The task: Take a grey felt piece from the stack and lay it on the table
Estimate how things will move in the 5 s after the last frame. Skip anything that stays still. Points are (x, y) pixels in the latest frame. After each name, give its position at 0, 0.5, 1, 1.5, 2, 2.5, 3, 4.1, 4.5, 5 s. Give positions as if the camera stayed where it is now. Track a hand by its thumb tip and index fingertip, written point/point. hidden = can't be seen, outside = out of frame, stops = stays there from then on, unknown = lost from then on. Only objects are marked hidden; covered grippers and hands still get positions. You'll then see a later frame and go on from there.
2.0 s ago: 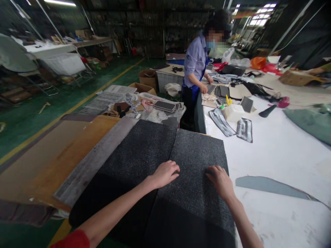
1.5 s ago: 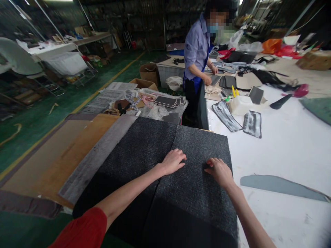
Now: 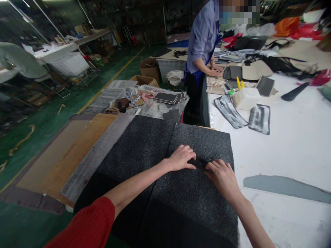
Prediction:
dark grey felt piece with speckled band: (192, 210) (192, 212) (192, 210) (193, 214) (193, 219) (195, 218) (195, 215) (192, 218) (188, 219) (184, 231)
left hand: (196, 169)/(193, 160) (196, 171)/(193, 167) (187, 171)/(180, 164) (171, 166)/(169, 163) (169, 173)/(166, 168) (170, 176)/(166, 174) (168, 180)/(164, 174) (166, 203)/(167, 188) (168, 212)/(169, 199) (163, 225)/(165, 200)
right hand: (208, 171)/(208, 171) (201, 170)/(201, 166) (226, 181)/(231, 180) (227, 190)/(229, 189) (225, 204)/(225, 196) (224, 211)/(225, 203) (224, 217)/(226, 209) unknown

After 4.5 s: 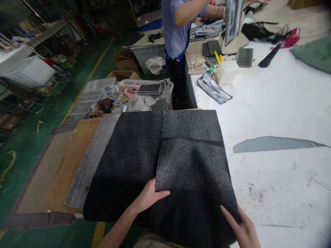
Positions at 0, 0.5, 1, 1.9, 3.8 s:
dark grey felt piece with speckled band: (191, 193) (194, 207) outside outside outside
left hand: (170, 191)/(170, 181) (166, 202)/(166, 182) (203, 247)/(197, 203) outside outside
right hand: (223, 209)/(222, 198) (235, 226)/(230, 211) outside outside outside

